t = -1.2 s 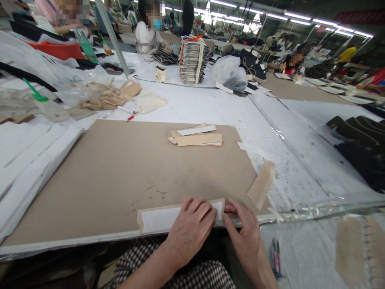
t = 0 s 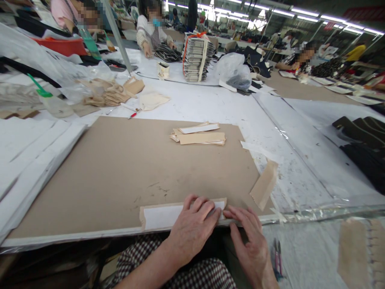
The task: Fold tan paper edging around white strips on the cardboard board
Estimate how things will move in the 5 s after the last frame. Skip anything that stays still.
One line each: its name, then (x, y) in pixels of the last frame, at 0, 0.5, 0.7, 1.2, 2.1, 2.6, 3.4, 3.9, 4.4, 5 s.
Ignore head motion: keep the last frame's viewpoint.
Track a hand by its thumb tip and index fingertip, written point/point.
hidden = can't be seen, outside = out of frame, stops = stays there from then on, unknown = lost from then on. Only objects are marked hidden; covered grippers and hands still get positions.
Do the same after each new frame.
left hand: (218, 220)/(221, 213) (218, 221)/(222, 214) (218, 221)/(222, 212) (219, 221)/(221, 214) (218, 220)/(222, 215) (217, 213)/(222, 210) stops
right hand: (235, 223)/(230, 210) (235, 222)/(226, 209) (237, 225)/(224, 208) (239, 218)/(226, 214) (242, 222)/(228, 219) (240, 224)/(224, 218) (235, 208)/(224, 200) (234, 209)/(223, 201) (235, 207)/(225, 200) (235, 217)/(225, 211)

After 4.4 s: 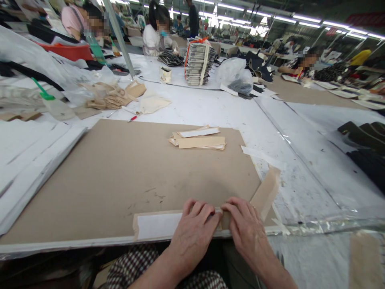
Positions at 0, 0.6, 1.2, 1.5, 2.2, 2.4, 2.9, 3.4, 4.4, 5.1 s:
white strip with tan edging: (178, 223) (178, 224) (178, 224) (178, 224) (178, 224) (178, 224) (178, 224) (175, 225) outside outside
left hand: (215, 224)/(223, 216) (217, 224)/(222, 218) (216, 222)/(221, 215) (215, 222)/(220, 209) (215, 222)/(219, 210) (216, 222)/(219, 210) (215, 222)/(219, 211) (208, 219)/(216, 210) outside/(158, 249) outside
right hand: (234, 217)/(223, 209) (234, 228)/(223, 221) (233, 233)/(220, 223) (235, 233)/(223, 225) (231, 231)/(220, 218) (231, 230)/(220, 218) (234, 227)/(225, 218) (219, 224)/(221, 216) outside/(216, 252) outside

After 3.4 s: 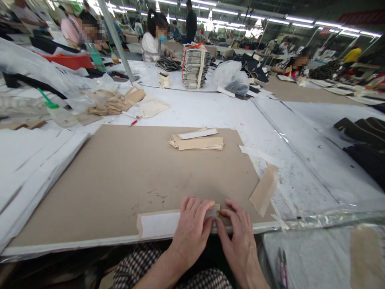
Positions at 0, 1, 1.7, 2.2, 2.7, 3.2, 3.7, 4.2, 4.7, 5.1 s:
white strip with tan edging: (177, 222) (208, 275) outside outside outside outside outside outside outside outside
left hand: (209, 216)/(215, 207) (179, 287)/(161, 239) outside/(170, 288) outside outside outside outside outside outside outside
right hand: (219, 221)/(221, 213) (220, 273)/(215, 243) outside outside outside outside outside outside outside outside

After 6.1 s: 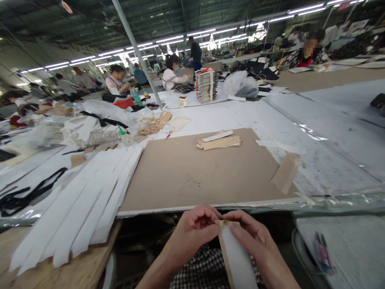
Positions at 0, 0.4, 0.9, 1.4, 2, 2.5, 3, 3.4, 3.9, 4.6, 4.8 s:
white strip with tan edging: (236, 257) (239, 260) (237, 256) (237, 261) (236, 265) (237, 259) stops
left hand: (225, 228)/(219, 228) (226, 231)/(223, 234) (229, 231)/(229, 230) (233, 229)/(233, 231) (230, 227)/(237, 230) (234, 229)/(236, 233) (236, 230)/(231, 234) (236, 230)/(231, 234) (235, 229)/(230, 232) (236, 230)/(235, 227) (236, 230)/(235, 227)
right hand: (229, 224)/(221, 222) (227, 226)/(225, 232) (231, 221)/(228, 225) (245, 227)/(230, 222) (241, 224)/(231, 221) (241, 216)/(239, 221) (237, 218)/(235, 228) (237, 218)/(237, 228) (239, 221)/(234, 216) (243, 228)/(231, 221) (245, 226)/(231, 220)

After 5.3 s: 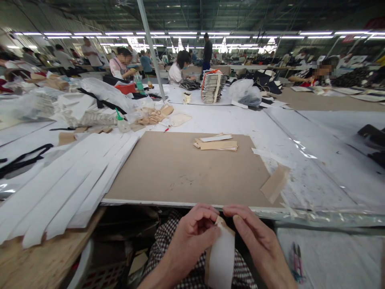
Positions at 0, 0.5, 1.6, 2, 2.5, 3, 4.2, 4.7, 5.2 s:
white strip with tan edging: (220, 255) (222, 258) (223, 255) (225, 230) (199, 197) (202, 196) stops
left hand: (223, 230)/(221, 227) (227, 235)/(219, 231) (227, 231)/(219, 223) (221, 223)/(221, 209) (181, 194)/(185, 188) (178, 193)/(186, 182) (170, 195)/(172, 196) (170, 198)/(174, 197) (169, 200)/(175, 195)
right hand: (233, 221)/(225, 215) (226, 220)/(224, 230) (230, 213)/(226, 229) (232, 197)/(230, 207) (237, 191)/(235, 197) (196, 202)/(192, 195) (187, 201)/(177, 197) stops

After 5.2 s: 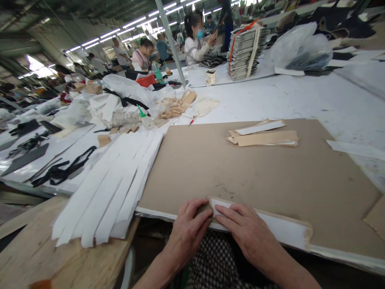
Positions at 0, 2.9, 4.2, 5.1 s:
white strip with tan edging: (259, 223) (296, 235) (294, 231) (293, 231)
left hand: (208, 220)/(215, 213) (312, 284)/(298, 245) (306, 279)/(303, 248) (303, 275)/(301, 247)
right hand: (231, 226)/(215, 216) outside outside outside

